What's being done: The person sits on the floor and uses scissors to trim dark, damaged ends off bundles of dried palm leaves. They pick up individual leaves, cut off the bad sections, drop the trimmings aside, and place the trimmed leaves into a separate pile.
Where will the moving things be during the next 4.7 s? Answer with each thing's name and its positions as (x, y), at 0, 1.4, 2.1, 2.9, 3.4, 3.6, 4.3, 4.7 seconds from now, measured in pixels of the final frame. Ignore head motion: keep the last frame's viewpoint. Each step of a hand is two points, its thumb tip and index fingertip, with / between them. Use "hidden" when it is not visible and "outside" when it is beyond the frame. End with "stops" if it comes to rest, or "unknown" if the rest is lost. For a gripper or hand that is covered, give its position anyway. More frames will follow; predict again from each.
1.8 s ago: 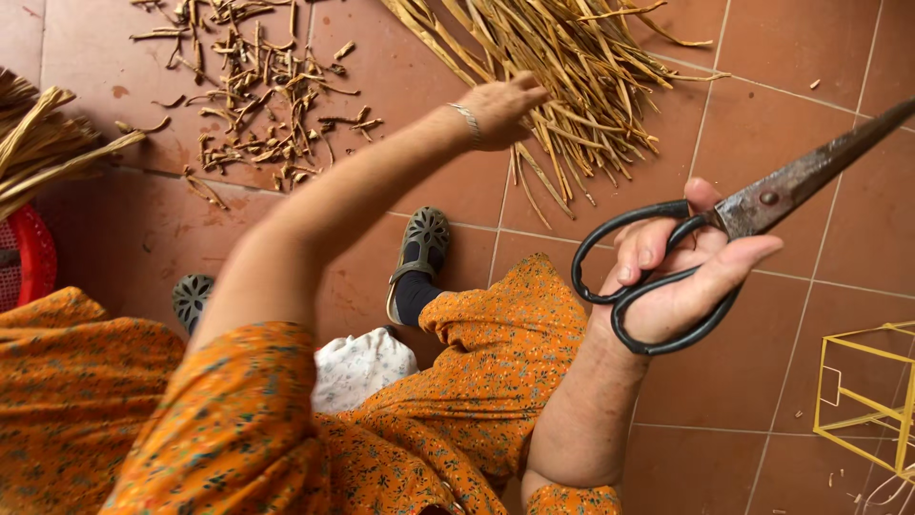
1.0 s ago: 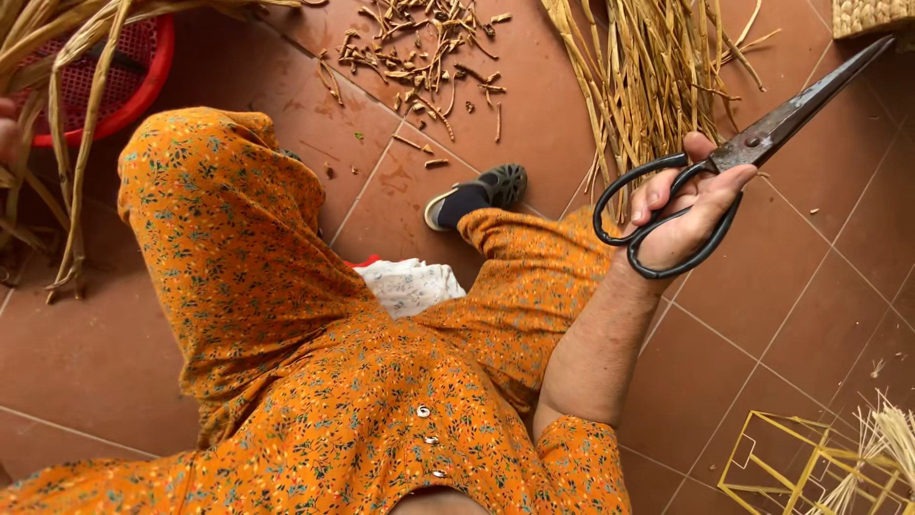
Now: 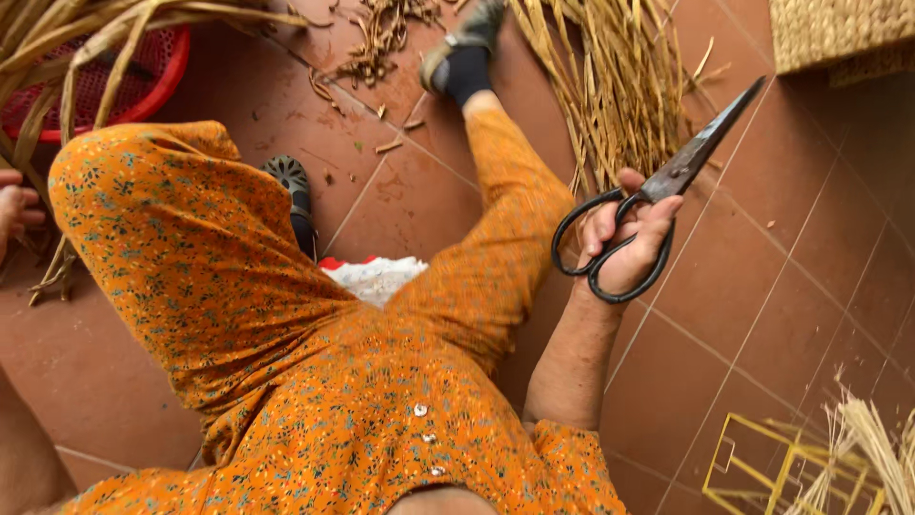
large black-handled metal scissors: (650, 192) (596, 158) outside outside outside outside (389, 6) (414, 14)
small bunch of dried palm leaves: hidden hidden (114, 37) outside (382, 51) (362, 38) (380, 85) (365, 68)
left hand: (37, 155)/(38, 149) (24, 185)/(31, 180) (139, 19)/outside outside (344, 7)/(365, 3) outside (371, 129)/(372, 116) outside
right hand: (684, 206)/(622, 179) (636, 178)/(560, 155) outside outside (386, 26)/outside (362, 42)/outside (371, 75)/(384, 27) (384, 103)/(396, 62)

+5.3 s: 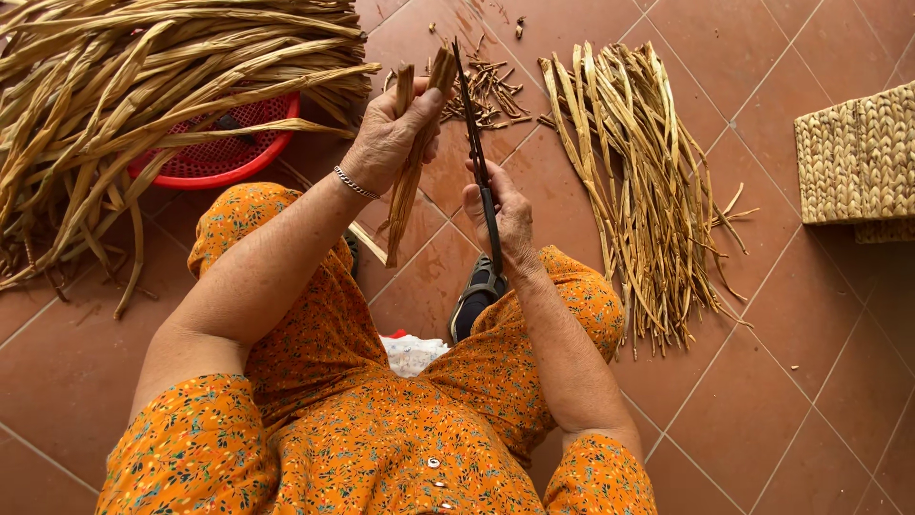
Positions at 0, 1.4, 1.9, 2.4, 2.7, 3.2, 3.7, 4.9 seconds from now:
large black-handled metal scissors: (478, 157) (477, 165) (456, 165) (464, 163) (463, 165) (463, 168) (487, 141) (547, 226)
small bunch of dried palm leaves: (410, 160) (412, 184) (405, 171) (408, 170) (411, 170) (422, 172) (431, 182) (443, 164)
left hand: (433, 94)/(447, 92) (451, 133)/(454, 147) (427, 144)/(403, 63) (435, 120)/(441, 110) (437, 121)/(438, 120) (436, 115)/(440, 120) (429, 113)/(462, 125) (419, 76)/(428, 91)
right hand: (466, 184)/(474, 163) (463, 183)/(468, 176) (439, 197)/(467, 170) (457, 187)/(457, 174) (455, 188)/(457, 175) (450, 192)/(455, 190) (448, 170)/(470, 151) (532, 281)/(528, 252)

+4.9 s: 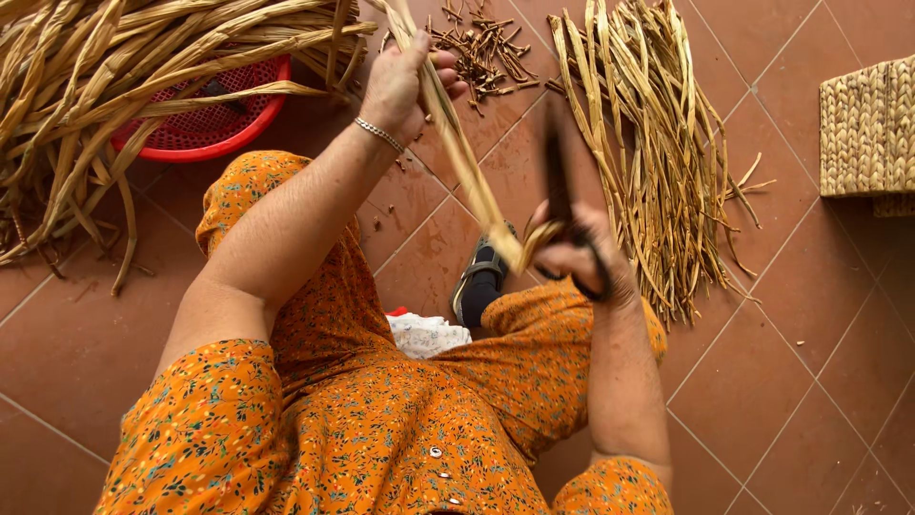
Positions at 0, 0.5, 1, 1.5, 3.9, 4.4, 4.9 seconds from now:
large black-handled metal scissors: (559, 197) (476, 291) (489, 273) (542, 157) (761, 346) (765, 367) (772, 326)
small bunch of dried palm leaves: (446, 129) (405, 139) (368, 135) (397, 161) (780, 185) (753, 216) (743, 210)
left hand: (419, 26)/(429, 45) outside outside/(400, 6) (455, 100)/(454, 109) (674, 150)/(686, 152) (675, 238)/(698, 241) (525, 195)/(532, 183)
right hand: (541, 258)/(538, 226) (487, 320)/(481, 294) (479, 287)/(485, 265) (543, 174)/(518, 171) (787, 377)/(748, 324) (792, 400)/(741, 345) (799, 355)/(755, 300)

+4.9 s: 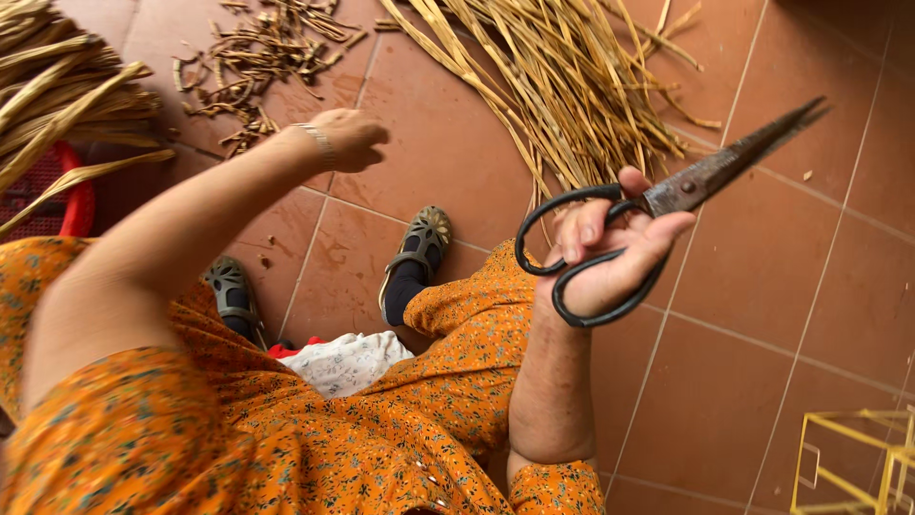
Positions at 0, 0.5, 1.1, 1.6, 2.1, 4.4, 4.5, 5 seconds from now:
large black-handled metal scissors: (652, 202) (387, 22) outside outside (274, 31) (153, 61) (141, 63) (117, 85)
left hand: (386, 161)/(392, 143) (195, 191)/(197, 169) (204, 195)/(193, 169) (169, 213)/(168, 176) outside outside outside (59, 191)/outside
right hand: (695, 226)/(624, 177) (397, 9)/(344, 10) outside outside outside/(245, 15) (141, 59)/(163, 96) (123, 63)/(153, 96) (99, 95)/(137, 117)

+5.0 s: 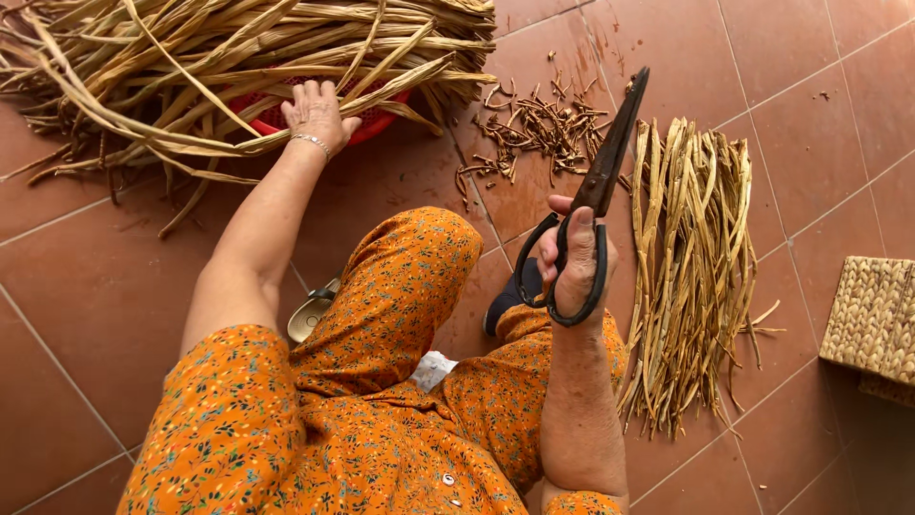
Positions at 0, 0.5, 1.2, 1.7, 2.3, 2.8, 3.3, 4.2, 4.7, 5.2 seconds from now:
large black-handled metal scissors: (586, 205) (603, 209) (687, 229) (635, 203) (558, 179) (565, 182) (582, 183) (598, 186) (618, 191) (646, 199)
small bunch of dried palm leaves: (322, 97) (336, 86) (433, 206) (430, 206) (415, 164) (409, 169) (411, 172) (410, 174) (453, 184) (475, 131)
left hand: (367, 118)/(333, 77) (376, 60)/(374, 41) (520, 234)/(522, 219) (556, 205)/(554, 208) (536, 131)/(535, 121) (542, 146)/(539, 142) (534, 130)/(533, 141) (530, 137)/(535, 141) (548, 180)/(550, 167) (466, 73)/(478, 91)
right hand: (590, 216)/(554, 207) (609, 224)/(570, 211) (635, 213)/(657, 207) (584, 198)/(608, 192) (558, 204)/(532, 187) (563, 203)/(534, 199) (583, 202)/(553, 184) (577, 198)/(565, 196) (579, 186)/(599, 176) (588, 220)/(595, 197)

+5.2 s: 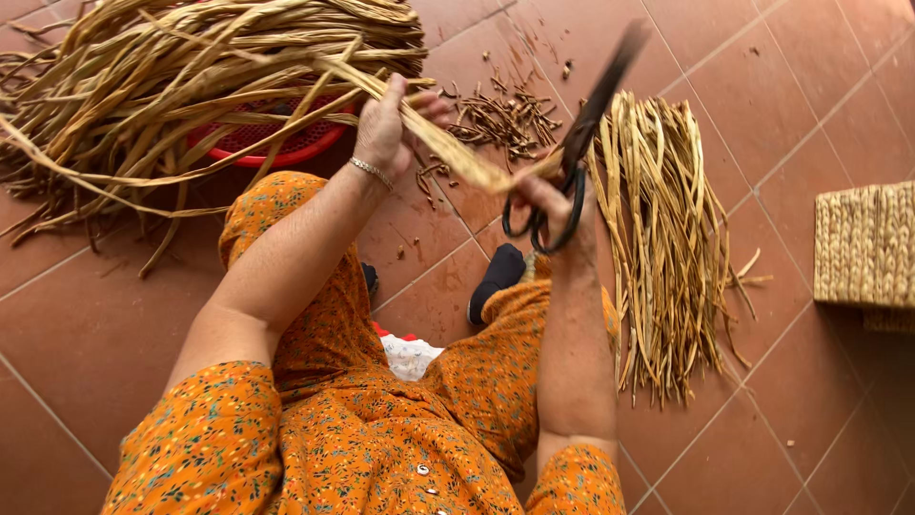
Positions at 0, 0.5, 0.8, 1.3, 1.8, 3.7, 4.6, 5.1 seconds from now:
large black-handled metal scissors: (575, 147) (501, 283) (479, 310) (504, 214) (514, 188) (726, 432) (664, 263) (589, 178)
small bunch of dried palm leaves: (407, 117) (371, 144) (362, 167) (389, 175) (390, 202) (715, 266) hidden hidden
left hand: (392, 69)/(408, 85) outside outside (410, 65)/(425, 71) (452, 135)/(454, 146) (712, 268)/(769, 254) (312, 102)/(316, 96) (343, 111)/(318, 81)
right hand: (526, 177)/(530, 157) (503, 310)/(499, 283) (501, 340)/(490, 311) (495, 235)/(502, 219) (514, 214)/(507, 197) (742, 461)/(721, 401) (689, 280)/(635, 255) (601, 191)/(561, 187)

